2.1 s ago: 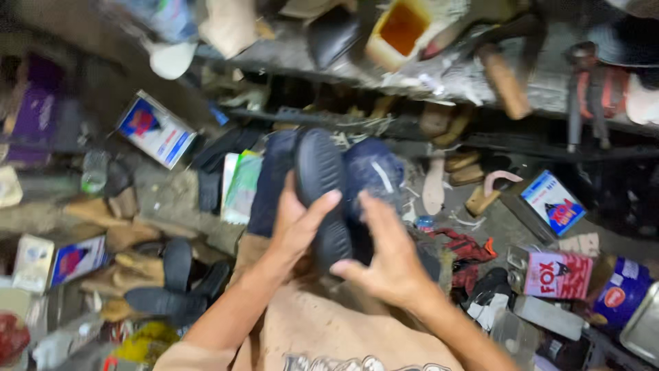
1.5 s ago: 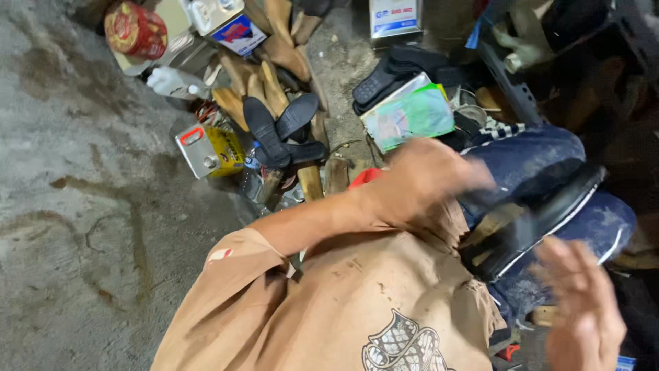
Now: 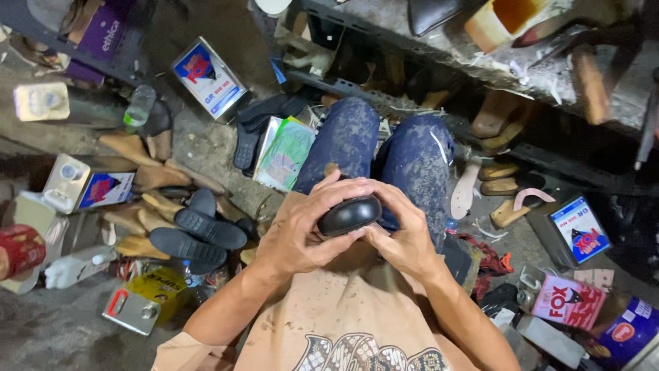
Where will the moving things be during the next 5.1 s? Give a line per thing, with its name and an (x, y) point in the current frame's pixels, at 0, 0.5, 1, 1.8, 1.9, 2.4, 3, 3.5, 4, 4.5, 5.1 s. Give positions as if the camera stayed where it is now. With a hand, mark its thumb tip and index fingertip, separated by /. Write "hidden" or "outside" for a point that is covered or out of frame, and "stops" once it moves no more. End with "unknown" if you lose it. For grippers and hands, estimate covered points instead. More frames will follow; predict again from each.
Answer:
plain black shoe on a wooden last: (348, 213) (393, 183) (400, 173) (396, 172) (394, 172) (395, 174) (433, 184) (420, 197) (408, 187) (402, 183) (370, 173)
hammer with a wooden handle: (587, 72) (587, 72) (561, 113) (509, 195) (534, 199) (554, 193) (563, 188) (537, 270) (534, 225) (517, 201) (615, 106)
left hand: (371, 239)/(370, 195) (411, 214)/(433, 175) (455, 195)/(443, 171) (459, 195)/(445, 175) (458, 194)/(446, 175) (453, 196)/(440, 176) (457, 212)/(456, 178) (445, 228)/(445, 196) (427, 218)/(429, 186) (413, 209)/(414, 179) (313, 166)/(336, 146)
right hand: (356, 232)/(365, 193) (579, 151)/(603, 129) (589, 77)/(602, 65) (490, 202)/(487, 197) (498, 201)/(497, 191) (511, 200)/(500, 199) (528, 194)/(508, 234) (501, 271)/(507, 258) (495, 241)/(484, 228) (486, 214)/(467, 255) (569, 130)/(577, 108)

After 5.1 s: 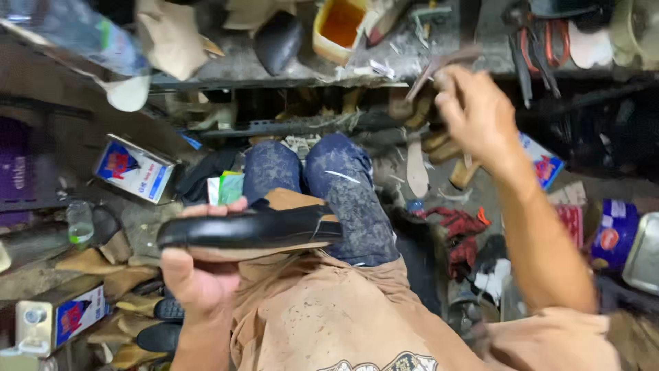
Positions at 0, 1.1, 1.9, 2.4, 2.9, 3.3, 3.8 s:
plain black shoe on a wooden last: (252, 229) (264, 242) outside hidden hidden hidden hidden
hammer with a wooden handle: (448, 77) (469, 36) stops
black cut-out shoe on a wooden last: hidden hidden outside outside (477, 117) (325, 192) (340, 199)
left hand: (176, 257)/(213, 215) (165, 230)/(199, 204) (202, 228)/(232, 196) (186, 264)/(203, 242) (222, 254)/(222, 245) (214, 248)/(223, 248) (228, 193)/(213, 197)
right hand: (441, 101)/(441, 77) (333, 235)/(303, 235) outside outside (443, 114)/(457, 90) (353, 215)/(338, 179) (355, 218)/(347, 183)

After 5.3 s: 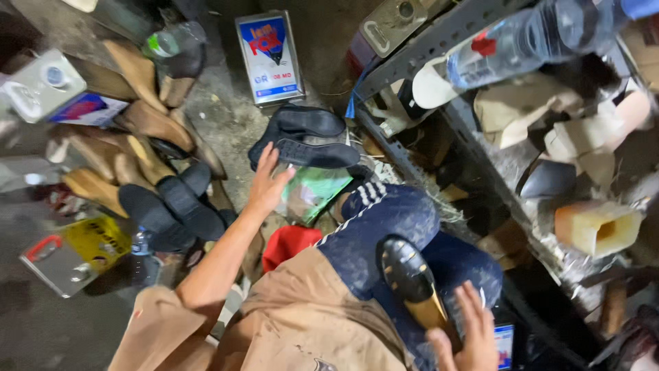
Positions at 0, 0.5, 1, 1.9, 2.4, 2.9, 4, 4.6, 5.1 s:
black cut-out shoe on a wooden last: (417, 289) (452, 350) (452, 350) (412, 290) (425, 298) (439, 317) (455, 328) stops
black rubber sole: (315, 155) (372, 232) (297, 190) (304, 199) stops
black rubber sole: (309, 121) (309, 121) (309, 121) (312, 132) (328, 199) (357, 314) (414, 319) (424, 347) (425, 344)
folded piece of sandpaper: hidden hidden hidden hidden hidden hidden hidden (618, 335) (475, 365)
left hand: (292, 176)/(277, 155) (262, 337)/(264, 310) (258, 218)/(259, 206) (297, 136)/(290, 129) (321, 281)/(302, 249) (382, 285)/(411, 259) (461, 299)/(474, 284) (473, 327)/(500, 304) (451, 347)/(470, 294)
right hand: (432, 335)/(460, 295) (412, 240)/(413, 222) (478, 308)/(500, 271) (415, 313)/(439, 292) (351, 262)/(371, 221) (440, 363)/(441, 346) (611, 302)/(610, 293) (628, 339)/(618, 338) outside

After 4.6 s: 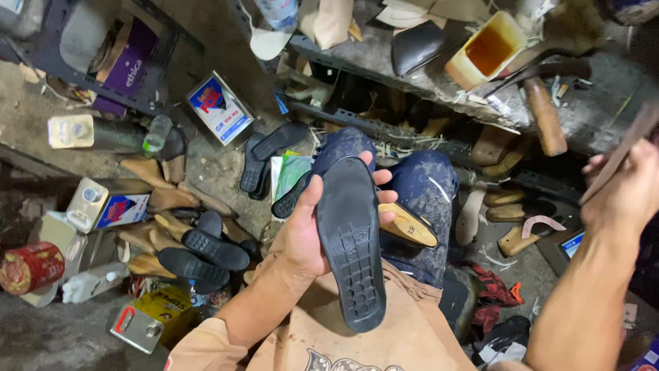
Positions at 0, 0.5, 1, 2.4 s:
black rubber sole: (350, 242) (352, 240) (312, 244) (302, 212)
folded piece of sandpaper: (622, 150) (393, 233) (321, 224) (389, 220)
left hand: (317, 183)/(369, 163) (309, 209)/(340, 169) (278, 241)/(305, 183) (275, 199)/(293, 155)
right hand: (634, 147)/(626, 153) (400, 280)/(409, 240) (343, 273)/(342, 236) (399, 266)/(404, 234)

